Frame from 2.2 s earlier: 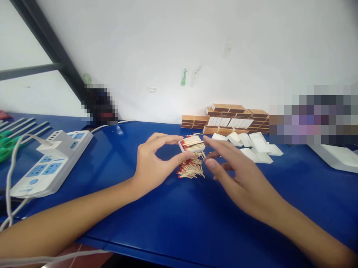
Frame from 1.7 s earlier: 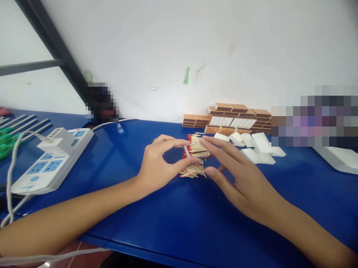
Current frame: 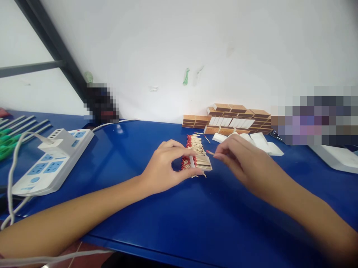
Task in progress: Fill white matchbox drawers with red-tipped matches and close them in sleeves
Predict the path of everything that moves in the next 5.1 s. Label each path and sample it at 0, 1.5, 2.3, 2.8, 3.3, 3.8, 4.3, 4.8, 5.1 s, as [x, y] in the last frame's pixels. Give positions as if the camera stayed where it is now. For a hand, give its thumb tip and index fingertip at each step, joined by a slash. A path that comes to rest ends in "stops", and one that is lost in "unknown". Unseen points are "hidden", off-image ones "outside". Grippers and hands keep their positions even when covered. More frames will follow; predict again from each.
white matchbox drawer: [201, 163] [199, 159] [199, 159] [195, 150] [196, 151] [196, 153] [197, 154] [198, 158] [200, 160]
red-tipped match: [211, 153] [200, 161] hidden hidden hidden hidden hidden hidden hidden
red-tipped match: hidden hidden hidden [216, 146] [209, 151] [210, 152] [211, 153] [214, 143] [205, 153]
left hand: [202, 172]/[198, 154] [201, 168]/[196, 150] [203, 170]/[197, 151] [197, 158]/[190, 144] [198, 160]/[190, 145] [199, 161]/[191, 147] [198, 163]/[191, 147] [199, 166]/[194, 150] [201, 169]/[196, 151]
right hand: [218, 154]/[220, 158] [211, 165]/[206, 164] [212, 164]/[207, 163] [218, 150]/[215, 149] [212, 152]/[214, 155] [215, 151]/[219, 156] [216, 152]/[219, 157] [221, 145]/[223, 149] [214, 153]/[214, 156]

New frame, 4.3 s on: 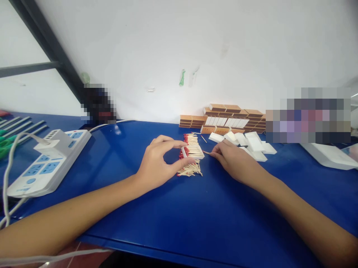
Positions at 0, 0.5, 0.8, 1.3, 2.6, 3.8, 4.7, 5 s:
white matchbox drawer: [193, 153] [194, 157] [196, 159] [197, 161] [194, 156] [192, 153] [195, 155] [195, 156]
red-tipped match: [207, 153] [209, 142] [201, 152] [197, 157] hidden hidden hidden hidden
left hand: [194, 161]/[187, 146] [195, 165]/[190, 149] [196, 167]/[192, 150] [197, 170]/[193, 152] [195, 165]/[190, 149] [194, 160]/[189, 147] [195, 163]/[189, 149] [195, 164]/[190, 149]
right hand: [212, 152]/[215, 156] [216, 144]/[218, 148] [209, 152]/[209, 155] [205, 157]/[205, 159] [208, 158]/[198, 150] [201, 166]/[189, 155] [240, 131]/[240, 135] [244, 132]/[245, 135]

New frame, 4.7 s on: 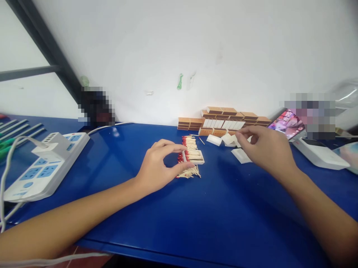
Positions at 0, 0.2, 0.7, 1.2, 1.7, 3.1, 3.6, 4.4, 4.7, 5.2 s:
white matchbox drawer: [194, 156] [194, 157] [193, 156] [193, 157] [187, 143] [189, 147] [189, 147] [185, 153] [182, 165] hidden
brown matchbox sleeve: hidden hidden hidden [266, 114] [204, 138] [207, 144] [207, 145] [196, 151] [191, 162] [188, 140]
left hand: [193, 164]/[188, 150] [194, 165]/[189, 150] [194, 166]/[188, 150] [194, 166]/[189, 149] [187, 152]/[180, 139] [190, 155]/[183, 141] [189, 156]/[186, 140] [193, 164]/[189, 141] [197, 184]/[193, 150] [187, 149]/[184, 134]
right hand: [237, 133]/[237, 136] [241, 134]/[242, 136] [252, 116]/[261, 115] [249, 111]/[262, 112] [197, 147]/[196, 143] [206, 144]/[200, 134] [209, 143]/[200, 136] [200, 152]/[191, 140] [196, 163]/[187, 147] [204, 151]/[201, 137]

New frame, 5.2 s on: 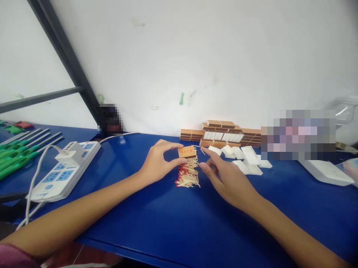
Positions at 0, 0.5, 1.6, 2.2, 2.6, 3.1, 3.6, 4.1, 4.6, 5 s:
brown matchbox sleeve: [187, 152] [193, 128] [197, 130] stops
white matchbox drawer: [215, 150] [215, 150] [215, 150] [212, 151] [192, 163] [175, 144] [176, 148] [180, 153] [185, 157] [176, 155]
red-tipped match: [202, 152] [202, 152] [202, 152] [202, 152] [202, 152] [199, 150] [197, 153] [194, 156] [190, 160] hidden
left hand: [186, 160]/[184, 147] [192, 133]/[191, 125] [196, 135]/[191, 131] [185, 161]/[183, 160] [194, 173]/[191, 157] [178, 151]/[172, 142] [178, 154]/[172, 146] [182, 160]/[179, 150] [188, 165]/[184, 152] [178, 161]/[174, 150]
right hand: [202, 163]/[200, 149] [202, 163]/[200, 161] [214, 157]/[215, 162] [215, 155]/[218, 158] [199, 171]/[199, 175] [204, 152]/[206, 156] [195, 145]/[198, 146] [203, 147]/[207, 147] [197, 162]/[198, 163] [187, 188]/[185, 187]

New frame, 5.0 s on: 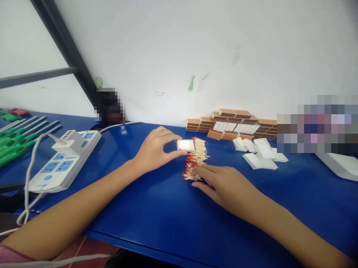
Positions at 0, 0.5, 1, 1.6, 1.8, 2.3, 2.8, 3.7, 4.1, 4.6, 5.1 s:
white matchbox drawer: [186, 145] [185, 150] [186, 151] [186, 152] [186, 153] [190, 159] [196, 169] [196, 162] [197, 163] [188, 149] [188, 149]
small bunch of red-tipped matches: hidden hidden [193, 180] [190, 183] [189, 185] [201, 164] [198, 172] [196, 162] [197, 166] [188, 153] [188, 153]
left hand: [188, 152]/[184, 140] [187, 158]/[184, 144] [186, 159]/[185, 147] [186, 160]/[186, 146] [187, 161]/[185, 147] [191, 169]/[189, 154] [200, 182]/[196, 164] [198, 173]/[193, 157] [198, 176]/[196, 157] [192, 157]/[186, 145] [191, 157]/[184, 145]
right hand: [197, 181]/[195, 181] [200, 178]/[200, 177] [198, 179]/[197, 182] [198, 186]/[200, 189] [196, 184]/[201, 189] [211, 166]/[213, 169] [204, 173]/[207, 175] [212, 163]/[211, 168] [206, 166]/[201, 164] [207, 167]/[206, 168] [196, 179]/[201, 179]

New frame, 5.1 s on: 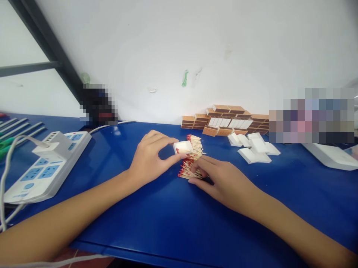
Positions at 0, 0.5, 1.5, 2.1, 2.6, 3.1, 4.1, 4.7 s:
white matchbox drawer: [183, 147] [184, 150] [188, 153] [194, 165] [184, 148] [186, 154] [194, 163] [193, 162]
small bunch of red-tipped matches: [187, 176] [185, 179] [190, 154] [194, 165] [184, 151] [187, 156] hidden hidden
small bunch of red-tipped matches: hidden hidden hidden hidden [193, 176] [198, 174] [195, 163] [194, 162]
left hand: [187, 155]/[180, 143] [187, 158]/[181, 145] [191, 162]/[185, 148] [195, 177]/[192, 157] [187, 157]/[180, 144] [189, 162]/[183, 149] [198, 176]/[194, 158] [197, 174]/[193, 157]
right hand: [193, 178]/[198, 178] [189, 180]/[190, 183] [199, 166]/[198, 167] [202, 162]/[204, 166] [199, 176]/[206, 177] [204, 174]/[211, 178] [203, 168]/[203, 167] [204, 164]/[205, 168]

